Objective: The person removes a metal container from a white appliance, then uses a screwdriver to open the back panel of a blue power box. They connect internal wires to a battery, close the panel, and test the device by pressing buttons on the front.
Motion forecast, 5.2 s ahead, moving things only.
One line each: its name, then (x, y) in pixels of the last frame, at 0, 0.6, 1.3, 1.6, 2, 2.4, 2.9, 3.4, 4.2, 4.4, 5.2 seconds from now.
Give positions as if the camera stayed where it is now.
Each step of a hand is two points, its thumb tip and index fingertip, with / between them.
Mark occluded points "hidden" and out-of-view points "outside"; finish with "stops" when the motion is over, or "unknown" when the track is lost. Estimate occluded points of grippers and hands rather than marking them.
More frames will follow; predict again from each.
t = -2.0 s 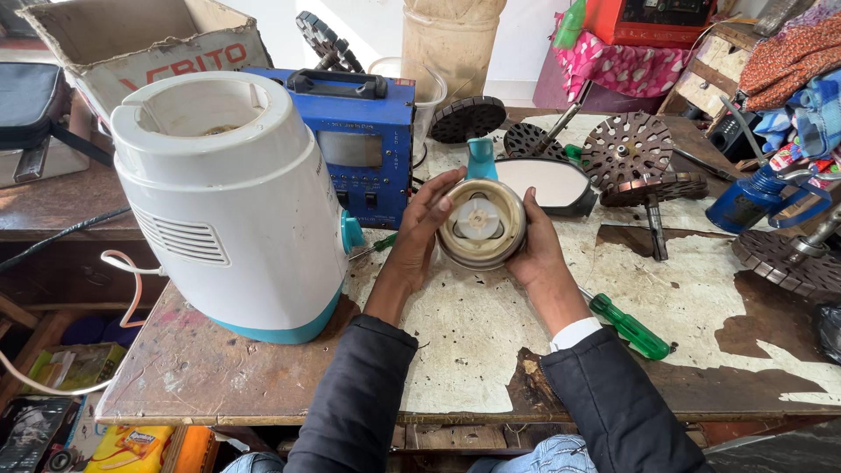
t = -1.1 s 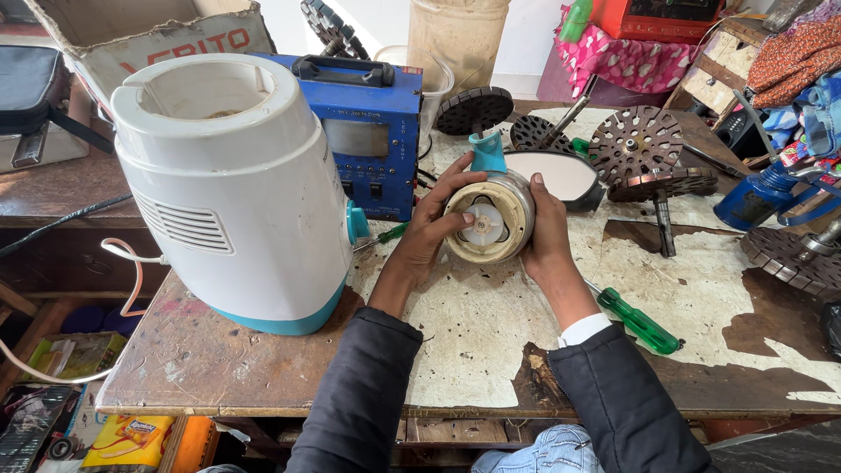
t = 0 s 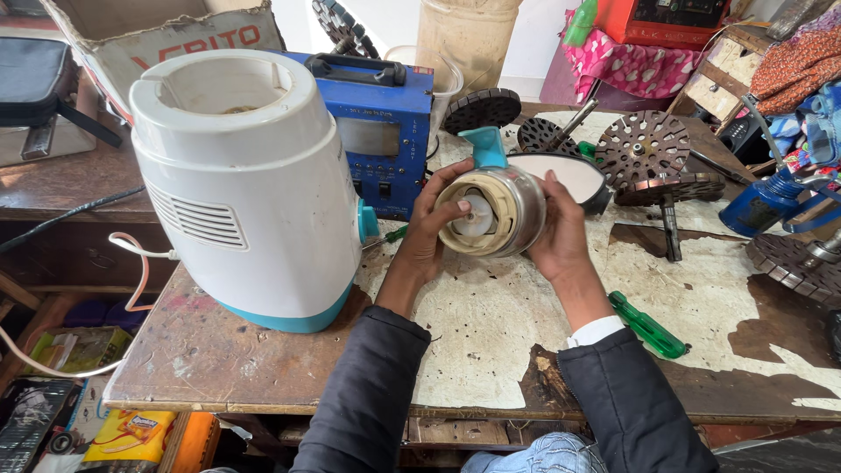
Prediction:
steel mixer jar with teal handle: (494, 210) (480, 226) (478, 223) (479, 223) (482, 225) stops
left hand: (468, 204)/(470, 161) (432, 199)/(453, 198) (419, 197)/(440, 195) (422, 197)/(443, 196) (426, 197)/(449, 200) (423, 195)/(445, 199) (425, 196)/(448, 200) stops
right hand: (551, 175)/(518, 179) (484, 247)/(496, 192) (479, 240)/(491, 197) (478, 239)/(487, 191) (478, 241)/(488, 196) (473, 251)/(484, 193) (477, 252)/(485, 199) (478, 260)/(494, 195) (475, 248)/(483, 210) stops

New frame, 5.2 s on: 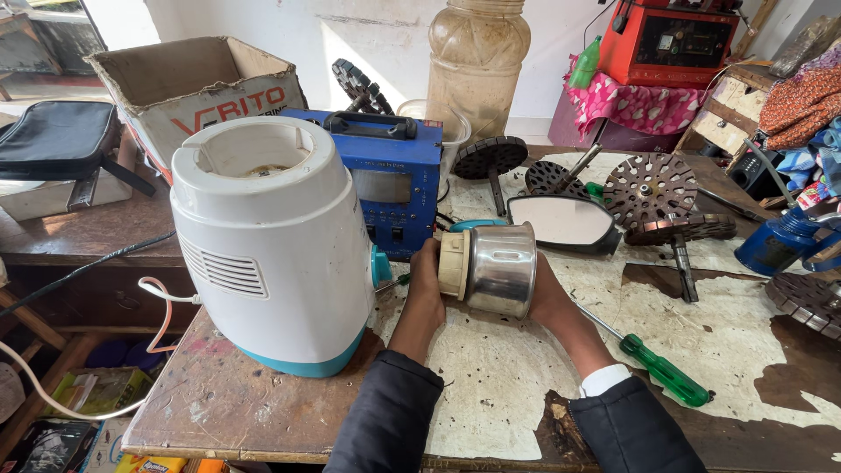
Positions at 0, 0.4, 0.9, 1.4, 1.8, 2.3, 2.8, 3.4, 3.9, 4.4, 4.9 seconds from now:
right hand: (486, 289)/(493, 250) (487, 296)/(501, 245) (488, 283)/(506, 239) (484, 292)/(492, 258) (511, 245)/(497, 247) (486, 289)/(494, 249) (487, 290)/(496, 241) (487, 276)/(492, 245) (489, 273)/(490, 255) (504, 251)/(497, 243) (488, 277)/(490, 259)

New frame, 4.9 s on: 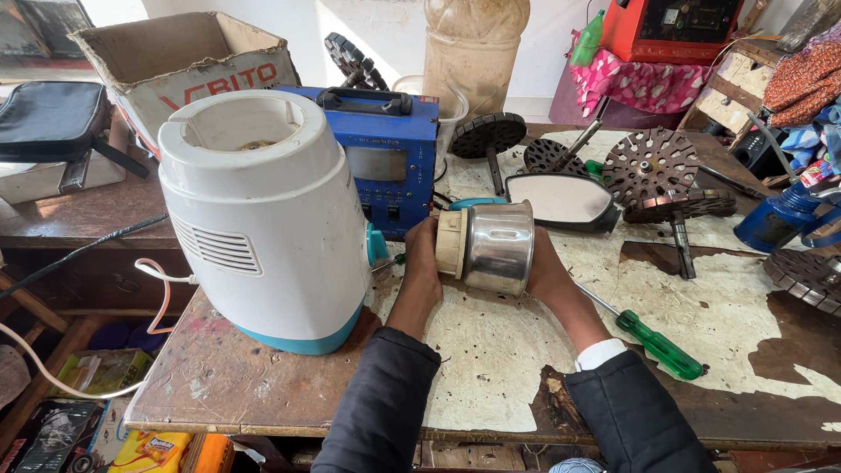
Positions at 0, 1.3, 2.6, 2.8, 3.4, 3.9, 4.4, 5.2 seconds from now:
steel mixer jar with teal handle: (488, 246) (504, 228) (506, 205) (507, 205) (518, 199) (597, 198) (607, 217) (608, 236)
left hand: (434, 219)/(455, 220) (473, 211)/(467, 181) (476, 216)/(466, 214) (477, 215)/(464, 215) (484, 224)/(460, 215) (483, 232)/(470, 220) (483, 229)/(474, 219) (423, 216)/(383, 199)
right hand: (486, 258)/(488, 240) (566, 186)/(546, 192) (534, 203)/(541, 195) (536, 203)/(544, 195) (500, 223)/(534, 212) (574, 195)/(604, 195) (587, 209)/(592, 197) (446, 205)/(470, 169)

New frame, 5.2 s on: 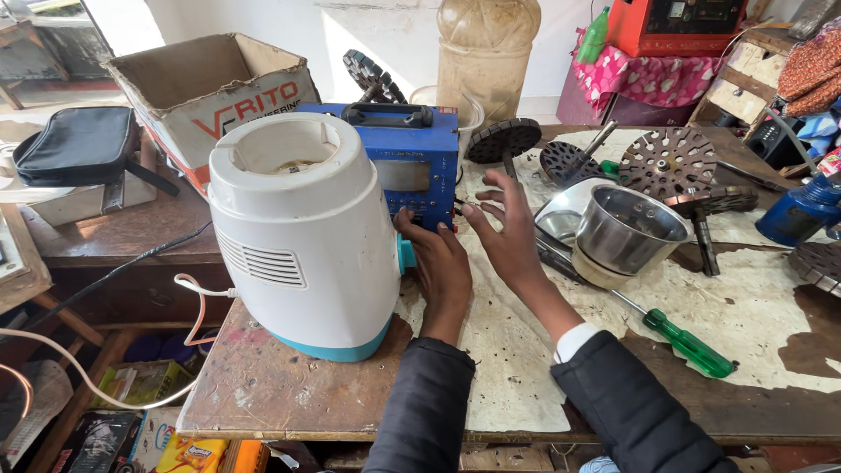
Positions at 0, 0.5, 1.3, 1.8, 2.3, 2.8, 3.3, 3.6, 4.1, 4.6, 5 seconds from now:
left hand: (442, 222)/(402, 206) (462, 233)/(404, 226) (448, 246)/(401, 223) (448, 245)/(399, 221) (444, 240)/(400, 212) (444, 244)/(400, 209) stops
right hand: (464, 210)/(486, 174) (426, 201)/(465, 135) (431, 208)/(473, 162) (431, 207)/(470, 165) (431, 220)/(471, 164) (431, 218)/(471, 166) stops

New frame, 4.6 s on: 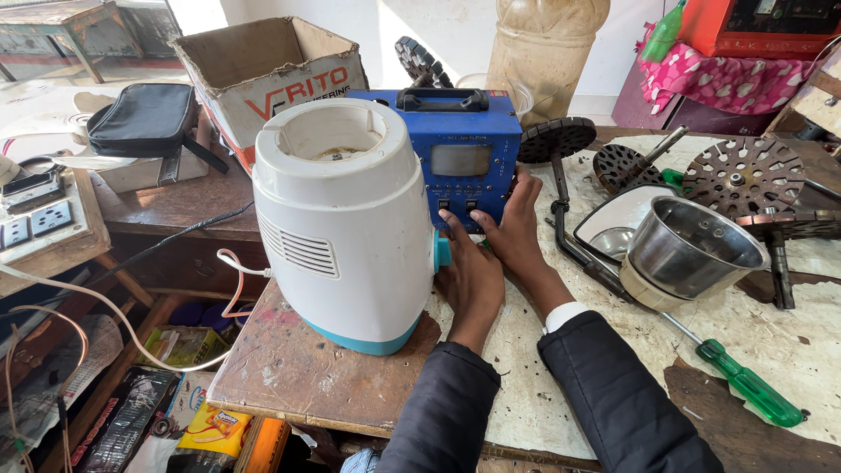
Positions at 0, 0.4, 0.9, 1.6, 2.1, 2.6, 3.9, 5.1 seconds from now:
left hand: (481, 242)/(441, 211) (477, 244)/(437, 210) (479, 245)/(438, 206) (489, 245)/(440, 208) (482, 242)/(439, 206) (478, 249)/(439, 212) (477, 241)/(431, 209) (484, 247)/(423, 214)
right hand: (471, 214)/(513, 168) (470, 214)/(512, 170) (468, 208)/(510, 201) (483, 206)/(516, 200) (481, 206)/(515, 201) (479, 207)/(513, 202) (474, 208)/(508, 203) (524, 153)/(487, 162)

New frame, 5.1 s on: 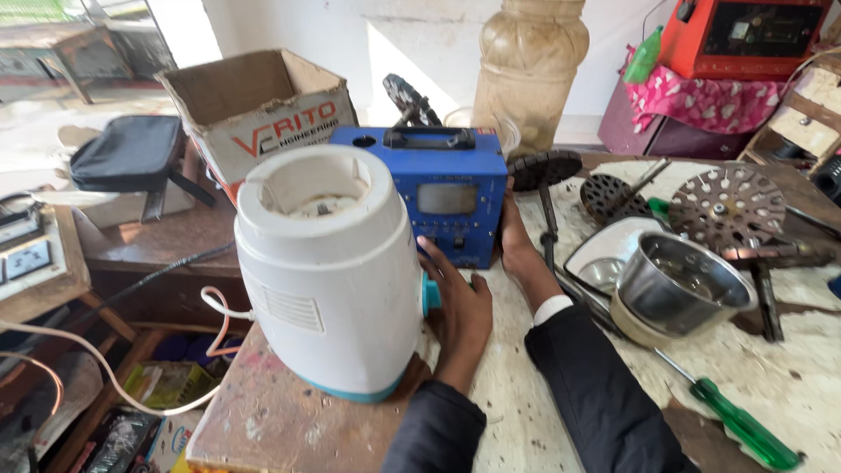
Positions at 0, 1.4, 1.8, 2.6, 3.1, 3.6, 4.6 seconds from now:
blue power box with black handle: (438, 192) (478, 210) (479, 210) (491, 219) (504, 215) (516, 233) (545, 247)
left hand: (475, 274)/(413, 241) (463, 266)/(417, 242) (457, 248)/(414, 234) (452, 255)/(426, 245) (439, 237)/(437, 225) (442, 243)/(442, 232) (522, 299)/(461, 228)
right hand: (513, 179)/(477, 187) (574, 192)/(548, 233) (571, 196)/(524, 187) (566, 192)/(541, 196) (584, 164)/(534, 164) (600, 190)/(562, 170) (584, 237)/(558, 233)

